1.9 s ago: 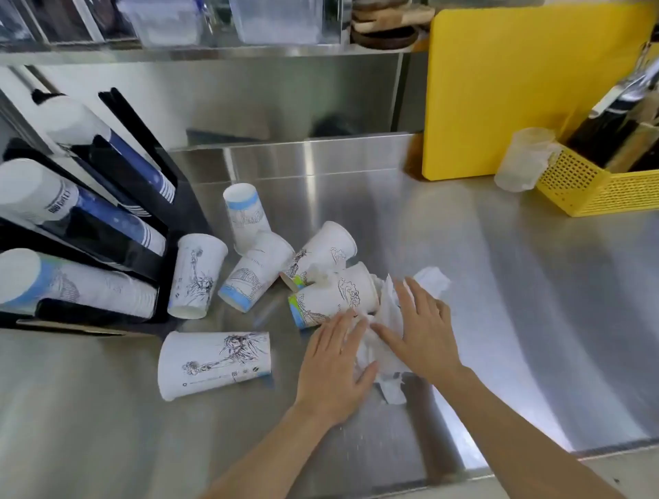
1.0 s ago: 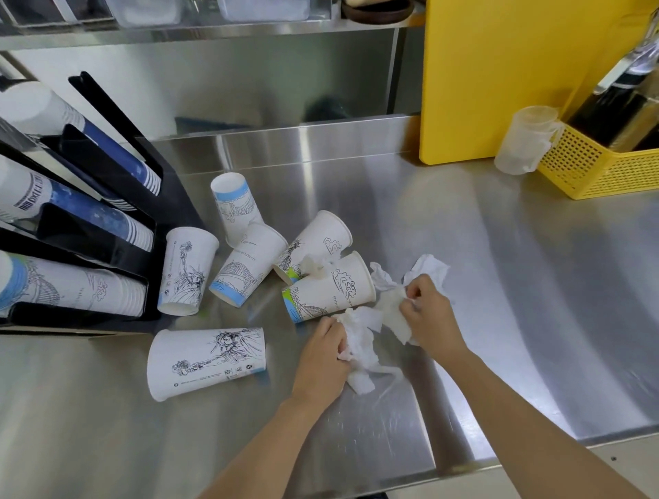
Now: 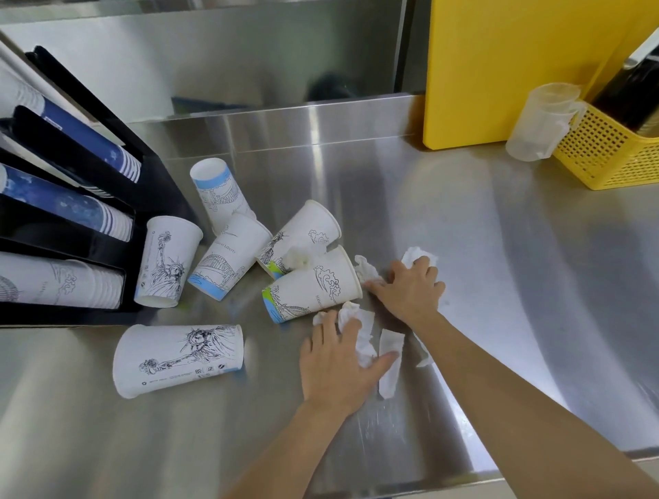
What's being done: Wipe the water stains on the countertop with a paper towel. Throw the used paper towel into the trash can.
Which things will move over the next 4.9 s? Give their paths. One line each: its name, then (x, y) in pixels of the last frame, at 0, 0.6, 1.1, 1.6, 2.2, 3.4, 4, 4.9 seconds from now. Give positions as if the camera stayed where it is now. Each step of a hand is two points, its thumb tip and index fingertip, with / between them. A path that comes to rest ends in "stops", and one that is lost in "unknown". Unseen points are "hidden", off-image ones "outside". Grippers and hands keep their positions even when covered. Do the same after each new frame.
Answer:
crumpled white paper towel: (358, 334) (365, 355) (383, 345) (303, 304) (290, 228) outside outside outside
crumpled white paper towel: (417, 259) (423, 287) (416, 284) (408, 280) (413, 276) outside outside hidden
small paper towel scrap: (423, 355) (423, 355) (439, 356) hidden hidden hidden hidden hidden
left hand: (394, 352)/(358, 332) (340, 332)/(348, 315) (359, 292)/(352, 301) (302, 246)/(283, 225) (265, 220)/(274, 228) outside outside outside
right hand: (369, 276)/(395, 277) (437, 260)/(417, 260) (437, 372)/(436, 347) (405, 276)/(404, 279) (407, 269)/(402, 276) outside outside outside

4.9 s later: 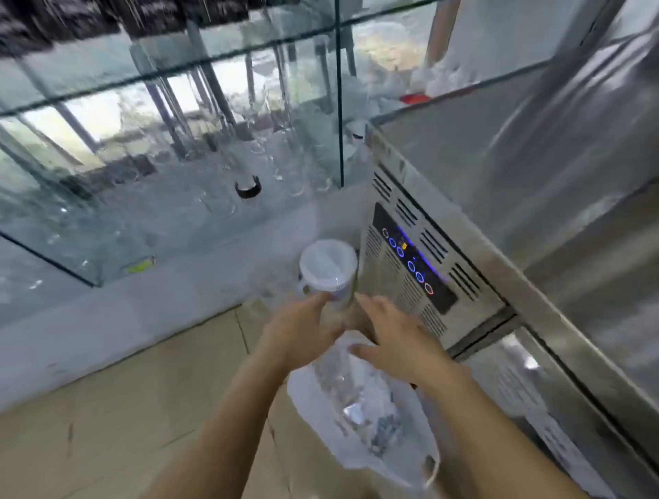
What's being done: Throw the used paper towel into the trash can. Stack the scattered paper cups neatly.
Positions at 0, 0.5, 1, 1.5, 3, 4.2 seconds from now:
left hand: (348, 316)/(336, 291) outside unknown
right hand: (345, 342)/(354, 287) (655, 21)/outside unknown

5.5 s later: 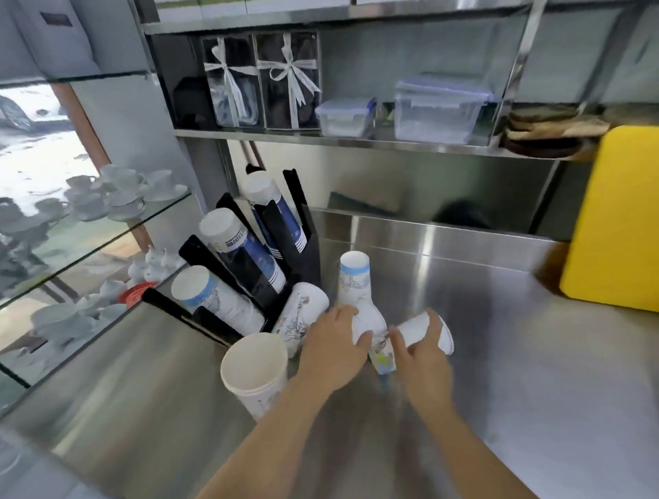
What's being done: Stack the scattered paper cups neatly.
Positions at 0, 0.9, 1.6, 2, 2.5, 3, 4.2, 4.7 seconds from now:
white paper cup with statue drawing: (259, 389) (259, 389) (259, 389) (265, 410) (257, 386) (257, 386) (257, 386) (269, 411)
white paper cup with blue band: (368, 322) (346, 336) (346, 336) (346, 336) (353, 328) (358, 332) (210, 333) (242, 362)
white paper cup with blue-green band: (414, 339) (414, 301) (254, 319) (260, 362) (253, 359) (253, 359) hidden hidden
left hand: (371, 327)/(355, 310) (418, 319)/(386, 253) (275, 339)/(226, 273) (264, 385)/(243, 338) (344, 307)/(336, 302) (374, 305)/(355, 310) (247, 334)/(212, 278) (254, 354)/(236, 328)
right hand: (393, 326)/(423, 308) (407, 308)/(436, 273) (253, 344)/(282, 281) (267, 384)/(279, 336) (355, 324)/(377, 309) (364, 315)/(377, 324) (230, 343)/(252, 279) (247, 383)/(269, 328)

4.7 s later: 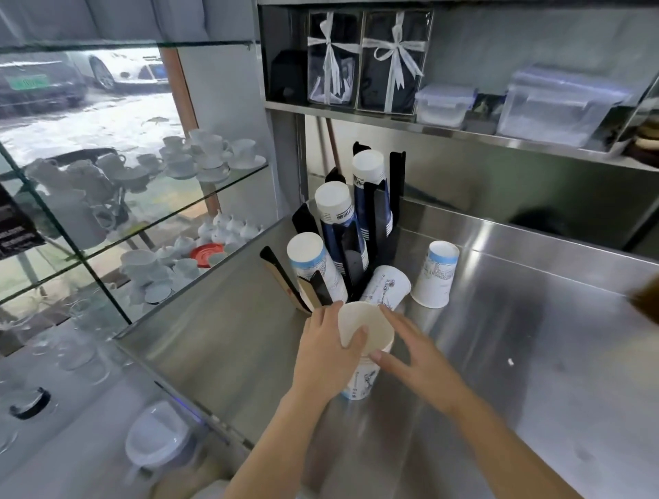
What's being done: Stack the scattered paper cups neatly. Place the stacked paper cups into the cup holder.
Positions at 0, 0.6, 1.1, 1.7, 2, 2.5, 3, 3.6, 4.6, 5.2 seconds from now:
white paper cup with statue drawing: (360, 379) (353, 371) (353, 371) (353, 371) (353, 371) (353, 371) (355, 375) (416, 337) (433, 281) (433, 281)
white paper cup with statue drawing: (386, 288) (384, 293) (380, 307) (403, 258) (402, 231) (367, 288) (363, 327) hidden hidden hidden
left hand: (362, 323)/(341, 296) (404, 273)/(385, 264) (399, 285)/(375, 282) (416, 229)/(388, 204) (410, 231)/(396, 166) (369, 293)/(350, 229) (375, 348)/(333, 288) (401, 340)/(416, 265) (450, 287)/(428, 274) (442, 290)/(431, 266)
right hand: (364, 347)/(375, 302) (407, 292)/(425, 281) (388, 288)/(401, 286) (415, 238)/(434, 220) (399, 240)/(439, 196) (366, 304)/(395, 251) (355, 370)/(379, 301) (436, 277)/(418, 286) (451, 279)/(443, 301) (424, 298)/(440, 267)

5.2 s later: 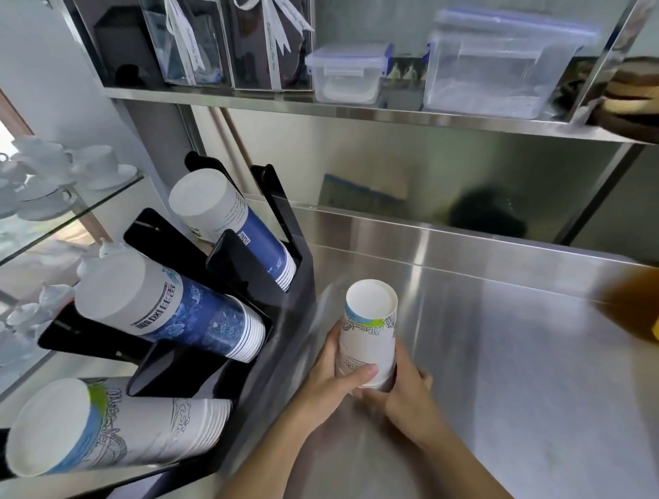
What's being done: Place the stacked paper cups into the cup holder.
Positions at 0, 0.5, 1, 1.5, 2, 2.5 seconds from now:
white paper cup with statue drawing: (369, 331) (362, 282) (56, 226) outside outside (70, 408)
left hand: (375, 372)/(358, 324) (377, 345)/(348, 286) unknown
right hand: (350, 387)/(368, 330) (348, 383)/(372, 303) unknown

